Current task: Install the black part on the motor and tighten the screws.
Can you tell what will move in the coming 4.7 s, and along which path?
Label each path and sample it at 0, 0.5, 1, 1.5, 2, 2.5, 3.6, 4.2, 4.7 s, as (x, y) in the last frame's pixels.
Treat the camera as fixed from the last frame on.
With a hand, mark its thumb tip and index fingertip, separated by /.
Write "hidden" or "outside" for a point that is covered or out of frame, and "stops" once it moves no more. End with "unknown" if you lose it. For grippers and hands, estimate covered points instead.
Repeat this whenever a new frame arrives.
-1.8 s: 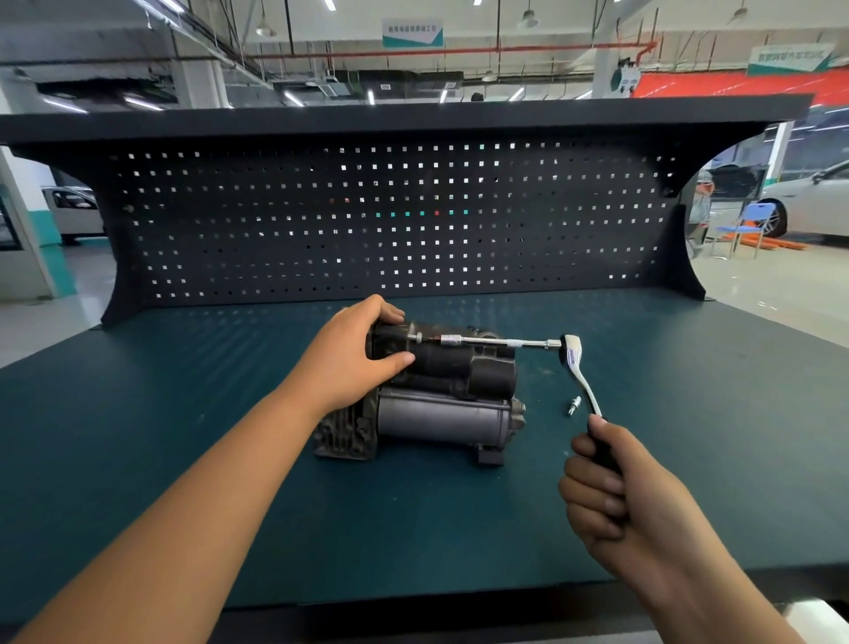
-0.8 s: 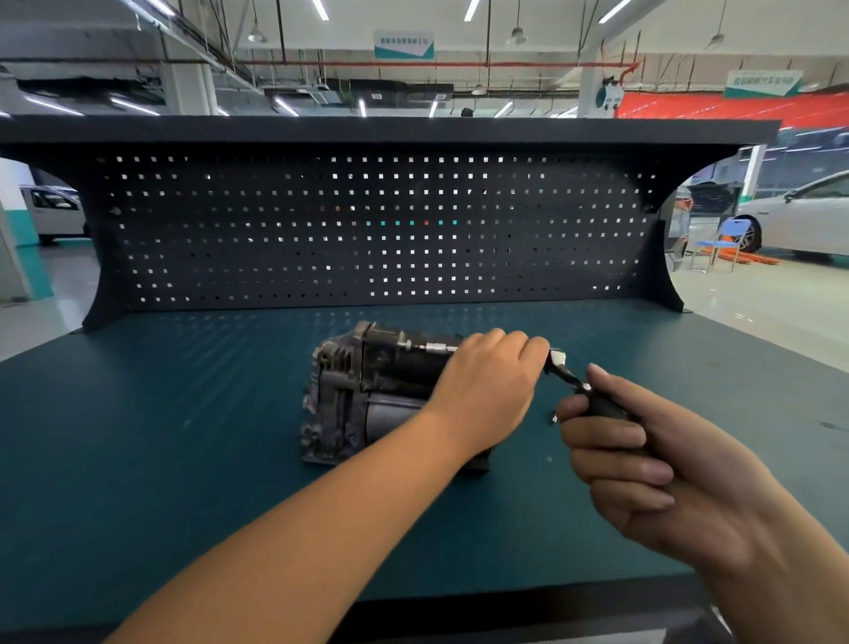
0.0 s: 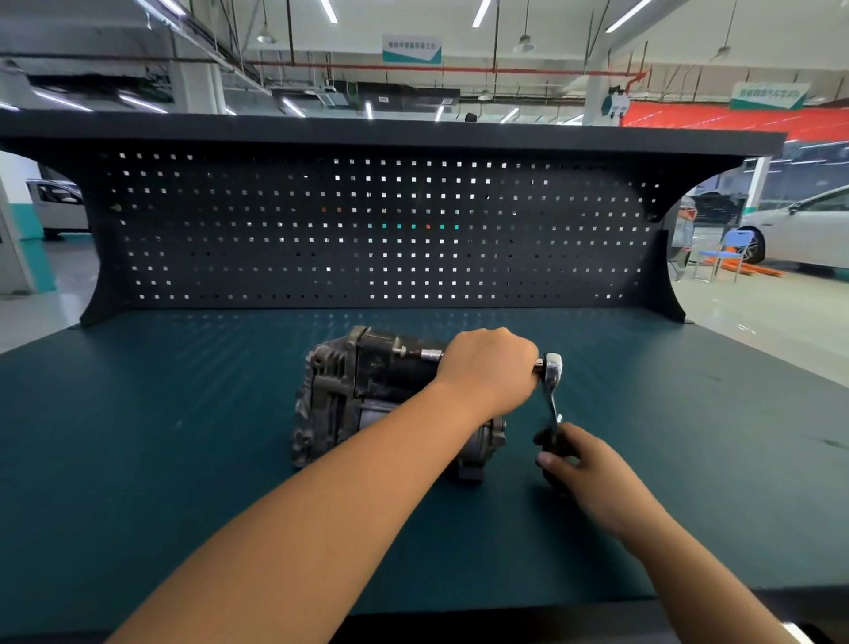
ratchet wrench with black handle and socket extension: (552, 402) (563, 385) (550, 402) (565, 381) (565, 376) (554, 410) (557, 413) (563, 357) (556, 354)
left hand: (526, 350)/(510, 364) (525, 357)/(507, 364) (523, 351)/(506, 368) (529, 356)/(505, 370) (529, 348)/(503, 365) (523, 355)/(501, 372) (517, 359)/(500, 374) (526, 359)/(496, 377) (507, 386)/(495, 387)
right hand: (537, 454)/(536, 451) (598, 361)/(549, 409) (552, 473)/(543, 449) (610, 415)/(562, 366) (567, 463)/(581, 398) (524, 519)/(514, 478) (531, 456)/(528, 413) (552, 277)/(580, 325) (553, 244)/(577, 291)

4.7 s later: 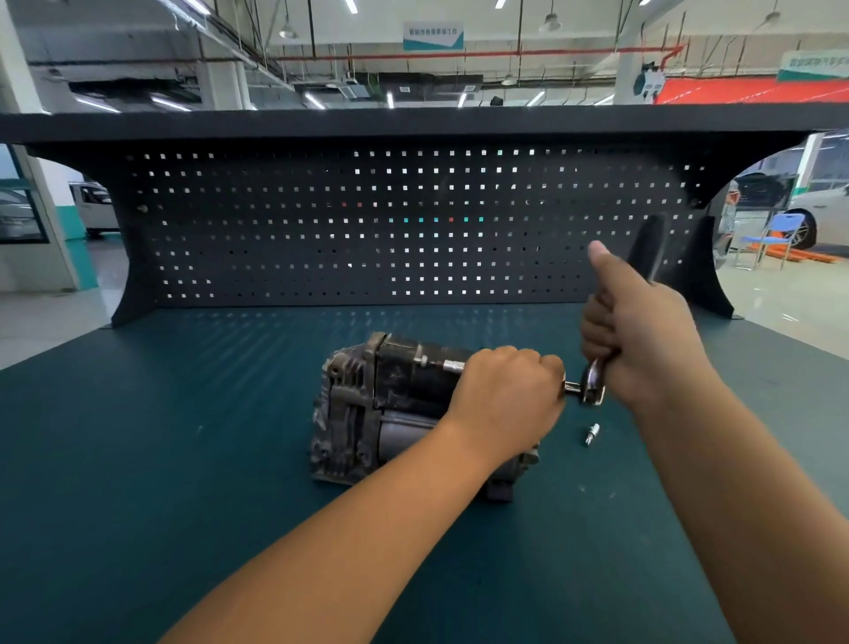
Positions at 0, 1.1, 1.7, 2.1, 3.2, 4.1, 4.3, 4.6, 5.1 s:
ratchet wrench with black handle and socket extension: (598, 365) (602, 410) (608, 405) (620, 336) (589, 371) (609, 334) (592, 357) (592, 429) (583, 454)
left hand: (540, 398)/(527, 400) (568, 358)/(552, 374) (550, 357)/(545, 374) (546, 410)/(534, 406) (550, 430)/(534, 417) (554, 370)/(536, 376) (547, 422)/(532, 409) (561, 359)/(547, 375) (557, 365)/(535, 376)
right hand: (595, 240)/(624, 295) (547, 311)/(577, 385) (551, 313)/(574, 385) (581, 271)/(618, 315) (567, 280)/(599, 313) (564, 261)/(607, 322) (563, 272)/(601, 300) (535, 327)/(574, 390) (526, 362)/(561, 411)

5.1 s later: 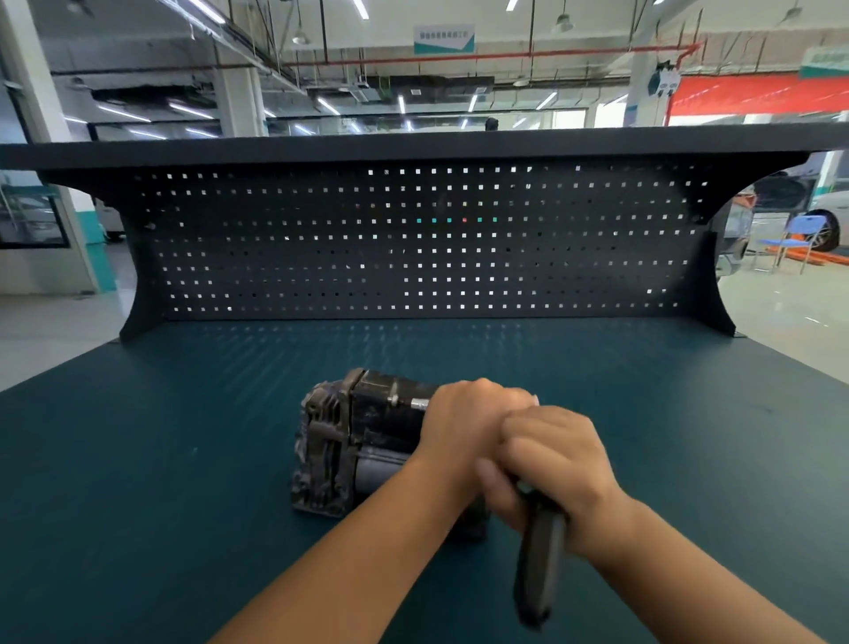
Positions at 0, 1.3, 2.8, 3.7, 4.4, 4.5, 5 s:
ratchet wrench with black handle and socket extension: (541, 507) (561, 467) (555, 399) (554, 388) (559, 423) (561, 462) (554, 411)
left hand: (528, 407)/(506, 418) (518, 412)/(496, 420) (503, 440)/(491, 439) (501, 432)/(484, 437) (507, 412)/(490, 421) (510, 401)/(493, 410) (505, 398)/(483, 409)
right hand: (477, 424)/(515, 468) (498, 386)/(530, 439) (519, 330)/(530, 362) (522, 375)/(540, 422) (523, 407)/(535, 413) (521, 425)/(524, 412) (526, 411)/(528, 405)

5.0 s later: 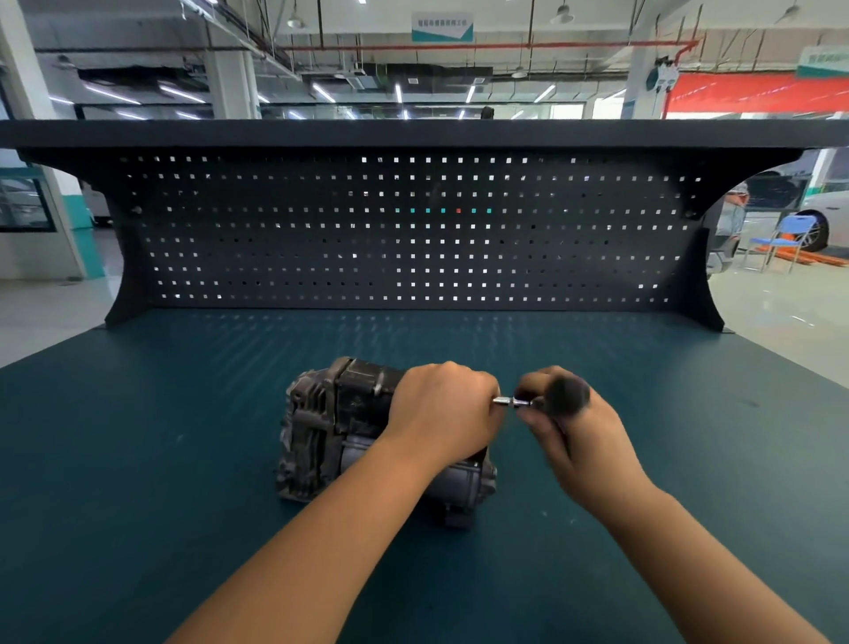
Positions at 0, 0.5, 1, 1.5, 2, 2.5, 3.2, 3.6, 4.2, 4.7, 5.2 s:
ratchet wrench with black handle and socket extension: (541, 401) (546, 397) (549, 379) (544, 380) (546, 376) (551, 445) (549, 454) (552, 398) (543, 376) (560, 382) (545, 380)
left hand: (493, 388)/(471, 399) (497, 391)/(472, 404) (492, 394)/(472, 407) (494, 394)/(474, 410) (493, 395)/(474, 405) (488, 390)/(469, 407) (490, 400)/(471, 413) (489, 397)/(470, 413) (488, 390)/(467, 408) (503, 401)/(487, 412) (497, 392)/(469, 412)
right hand: (513, 401)/(515, 395) (506, 399)/(509, 400) (510, 383)/(512, 402) (514, 366)/(517, 415) (526, 356)/(519, 421) (503, 429)/(512, 400) (506, 429)/(502, 415) (529, 389)/(534, 429) (521, 373)/(519, 421) (541, 379)/(547, 424) (533, 370)/(532, 420)

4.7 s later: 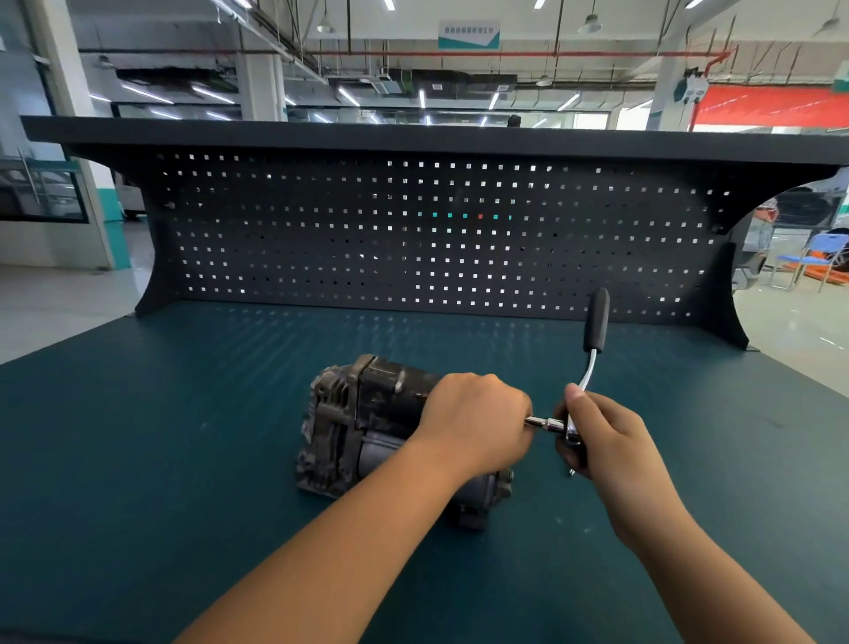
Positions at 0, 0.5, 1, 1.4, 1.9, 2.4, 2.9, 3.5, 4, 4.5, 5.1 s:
ratchet wrench with black handle and socket extension: (581, 389) (566, 386) (557, 401) (563, 401) (551, 406) (568, 390) (572, 383) (576, 420) (562, 383) (567, 455) (560, 387)
left hand: (523, 406)/(506, 415) (517, 396)/(489, 414) (523, 391)/(491, 407) (525, 394)/(494, 411) (503, 426)/(489, 420) (519, 419)/(508, 411) (517, 427)/(503, 417) (511, 436)/(500, 433) (509, 443)/(496, 433) (527, 397)/(513, 397) (520, 407)/(508, 416)
right hand: (563, 385)/(566, 430) (554, 376)/(552, 426) (547, 387)/(559, 431) (548, 386)/(545, 418) (542, 387)/(556, 421) (533, 391)/(532, 409) (542, 393)/(539, 406) (527, 422)/(536, 429) (540, 369)/(550, 432) (527, 426)/(533, 399) (542, 358)/(554, 420)

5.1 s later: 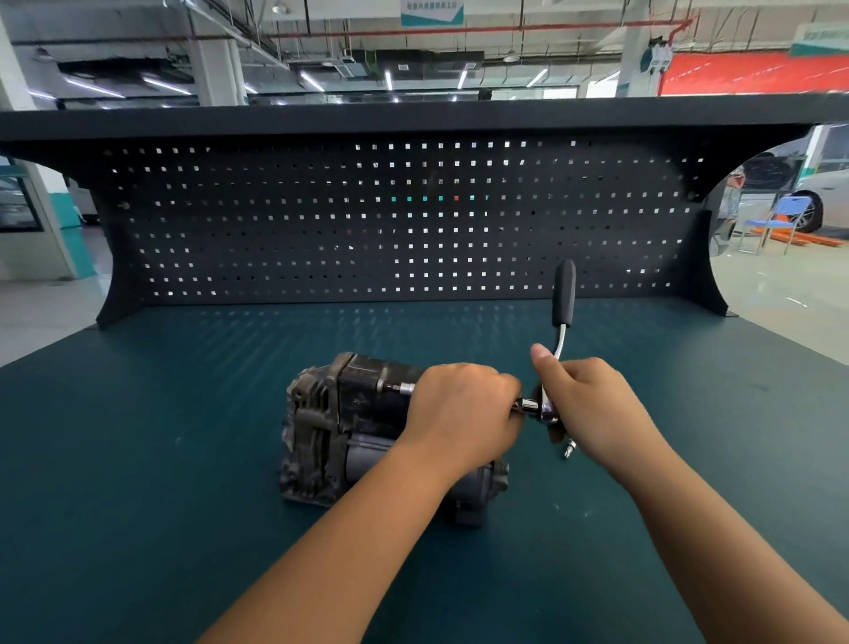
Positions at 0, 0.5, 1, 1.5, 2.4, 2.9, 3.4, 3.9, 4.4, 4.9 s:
ratchet wrench with black handle and socket extension: (552, 372) (572, 448) (549, 395) (575, 443) (565, 458) (549, 383) (574, 422) (560, 384) (555, 363) (555, 450)
left hand: (512, 396)/(500, 407) (511, 387)/(499, 401) (502, 414)/(501, 416) (506, 393)/(497, 408) stops
right hand: (531, 343)/(548, 407) (545, 429)/(543, 408) (537, 365)/(538, 393) (566, 433)/(549, 426) (557, 480)/(549, 448) (541, 339)/(533, 355) (548, 421)/(543, 386) (559, 342)/(559, 352) (534, 299)/(531, 303) (501, 442)/(490, 458)

